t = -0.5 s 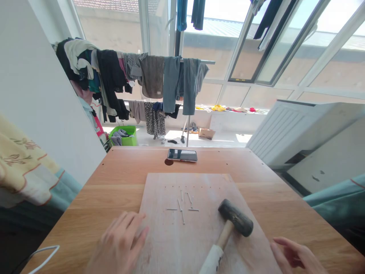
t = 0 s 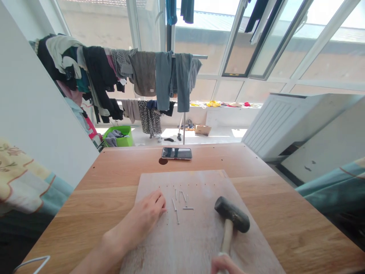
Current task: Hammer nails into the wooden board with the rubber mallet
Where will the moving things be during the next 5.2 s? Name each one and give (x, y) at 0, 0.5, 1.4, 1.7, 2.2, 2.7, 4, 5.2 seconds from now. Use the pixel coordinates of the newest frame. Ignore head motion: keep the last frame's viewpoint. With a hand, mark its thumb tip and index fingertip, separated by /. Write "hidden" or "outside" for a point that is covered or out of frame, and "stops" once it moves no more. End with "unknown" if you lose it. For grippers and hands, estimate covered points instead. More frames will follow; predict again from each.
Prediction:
rubber mallet with white grip: (235, 223) (248, 218) (249, 219) (248, 219) (247, 218) (243, 199) (245, 215) (246, 216)
steel nail: (165, 208) (198, 185) (216, 181) stops
steel nail: (186, 202) hidden hidden hidden hidden hidden hidden (215, 199)
left hand: (164, 207)/(164, 214) (197, 186)/(199, 191) (215, 182)/(220, 183) (214, 180)/(218, 181) (214, 182)/(219, 182) (214, 183)/(219, 174) (189, 197)/(192, 198) (202, 209)/(210, 212)

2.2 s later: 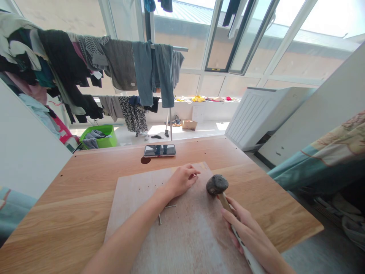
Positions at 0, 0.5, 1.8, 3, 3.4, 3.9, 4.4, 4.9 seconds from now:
rubber mallet with white grip: (227, 208) (222, 191) (225, 205) (226, 206) (226, 206) (225, 205) (216, 195) (207, 194)
steel nail: hidden hidden hidden (197, 194) (189, 175) stops
left hand: (197, 177)/(202, 176) (197, 177)/(201, 168) (172, 196)/(175, 196) (184, 206)/(193, 207) (186, 178)/(190, 178) (188, 178)/(192, 178) (189, 177)/(192, 175) (189, 178)/(192, 168)
right hand: (219, 209)/(217, 202) (211, 185)/(213, 189) (218, 202)/(214, 196) (220, 203)/(216, 195) (220, 202)/(215, 194) (220, 203)/(215, 194) (208, 192)/(204, 184) (200, 190)/(196, 182)

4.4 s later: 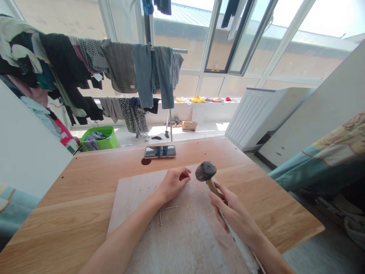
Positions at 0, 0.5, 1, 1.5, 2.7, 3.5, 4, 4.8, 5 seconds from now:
rubber mallet with white grip: (216, 196) (208, 195) (216, 202) (218, 213) (200, 192) (197, 194) (208, 215) stops
steel nail: (172, 207) (172, 207) (172, 207) (184, 196) (180, 177) (179, 179) stops
steel nail: (166, 197) (166, 197) (166, 197) (166, 197) (166, 197) (166, 197) (166, 194) (171, 176) (172, 178)
left hand: (190, 178)/(193, 176) (190, 179)/(192, 169) (183, 192)/(188, 183) (178, 199)/(184, 201) (179, 180)/(182, 177) (173, 184)/(173, 181) (171, 196)/(164, 193) (171, 179)/(170, 181) (172, 178)/(172, 178)
right hand: (209, 193)/(204, 185) (200, 191)/(196, 183) (208, 201)/(203, 192) (213, 214)/(209, 204) (192, 190)/(189, 187) (190, 194)/(187, 190) (201, 217)/(198, 209) stops

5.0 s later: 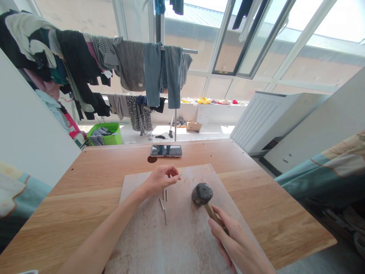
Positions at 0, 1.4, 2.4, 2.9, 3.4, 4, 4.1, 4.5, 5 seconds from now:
rubber mallet with white grip: (213, 217) (196, 194) (203, 211) (203, 215) (204, 214) (189, 196) (186, 196) (186, 199) (200, 205)
steel nail: (164, 194) (164, 194) (164, 192) (169, 177) (169, 181) stops
left hand: (179, 177)/(178, 177) (176, 181)/(180, 175) (162, 193)/(164, 191) (168, 181)/(171, 179) (167, 182)/(169, 182) (168, 183)/(171, 178) (167, 183)/(171, 176) (167, 186)/(167, 175) (158, 196)/(165, 193)
right hand: (207, 218)/(203, 210) (189, 192)/(185, 187) (196, 210)/(192, 205) (196, 215)/(192, 209) (199, 215)/(193, 208) (183, 195)/(179, 190) (179, 195)/(176, 190) (179, 199)/(175, 194) (194, 206)/(190, 201)

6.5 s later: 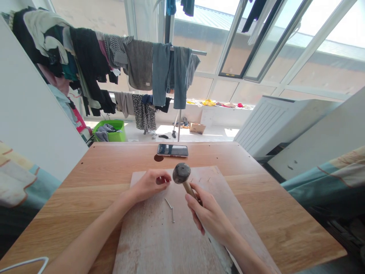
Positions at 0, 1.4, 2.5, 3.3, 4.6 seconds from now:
rubber mallet with white grip: (192, 196) (197, 204) (197, 205) (177, 196) (199, 200)
steel nail: (169, 203) (170, 205) (161, 181) stops
steel nail: (173, 215) (173, 215) (173, 215) (173, 215) (179, 221)
left hand: (167, 183)/(170, 184) (165, 202)/(170, 203) (160, 183)/(162, 183) (159, 182)/(162, 177) (178, 231)/(182, 226)
right hand: (185, 194)/(181, 190) (190, 205)/(186, 200) (190, 205)/(186, 199) (170, 196)/(167, 191) (191, 199)/(188, 196)

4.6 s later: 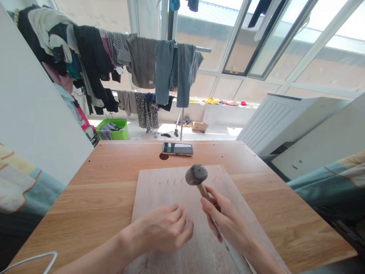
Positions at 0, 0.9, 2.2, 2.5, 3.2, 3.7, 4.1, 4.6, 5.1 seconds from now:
rubber mallet with white grip: (206, 198) (189, 195) (223, 221) (213, 214) stops
pale wooden board: (195, 222) (195, 222) (195, 222) (195, 229) (256, 219) (252, 221) (196, 224) (184, 222) (184, 222)
steel nail: (215, 177) (215, 177) (215, 177) (215, 177) (215, 177) (215, 177) (215, 177) (215, 177) (198, 175)
steel nail: (187, 218) (160, 180) (161, 182) (161, 182) (161, 182) (161, 182) (161, 182) (161, 182) (152, 180)
left hand: (187, 228)/(190, 224) (158, 182)/(161, 183) (158, 184)/(158, 173) (142, 219)/(143, 204) (219, 214)/(222, 207) (217, 212)/(218, 203) (141, 227)/(148, 220) (144, 191)/(141, 182) (153, 181)/(152, 178)
right hand: (200, 196)/(196, 194) (182, 194)/(178, 189) (217, 219)/(213, 218) (246, 241)/(241, 229) (308, 215)/(300, 208) (317, 221)/(315, 216) (270, 243)/(265, 227) (213, 177)/(211, 171) (197, 175)/(197, 174)

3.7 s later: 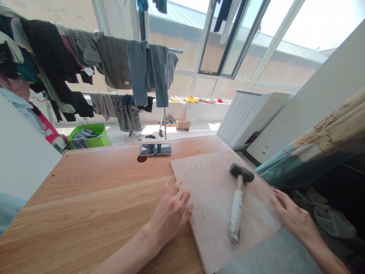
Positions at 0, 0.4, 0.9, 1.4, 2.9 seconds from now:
pale wooden board: (224, 206) (173, 220) (161, 221) stops
steel nail: (229, 159) (229, 159) (229, 159) (175, 173) hidden
steel nail: (190, 167) (190, 167) (190, 167) (123, 184) hidden
left hand: (191, 204)/(192, 196) (115, 235)/(122, 227) (118, 199)/(116, 189) (127, 186)/(127, 183) (145, 181)/(146, 181)
right hand: (272, 195)/(272, 192) (236, 222)/(233, 209) (188, 172)/(186, 167) (174, 173)/(174, 172) (167, 176)/(166, 171)

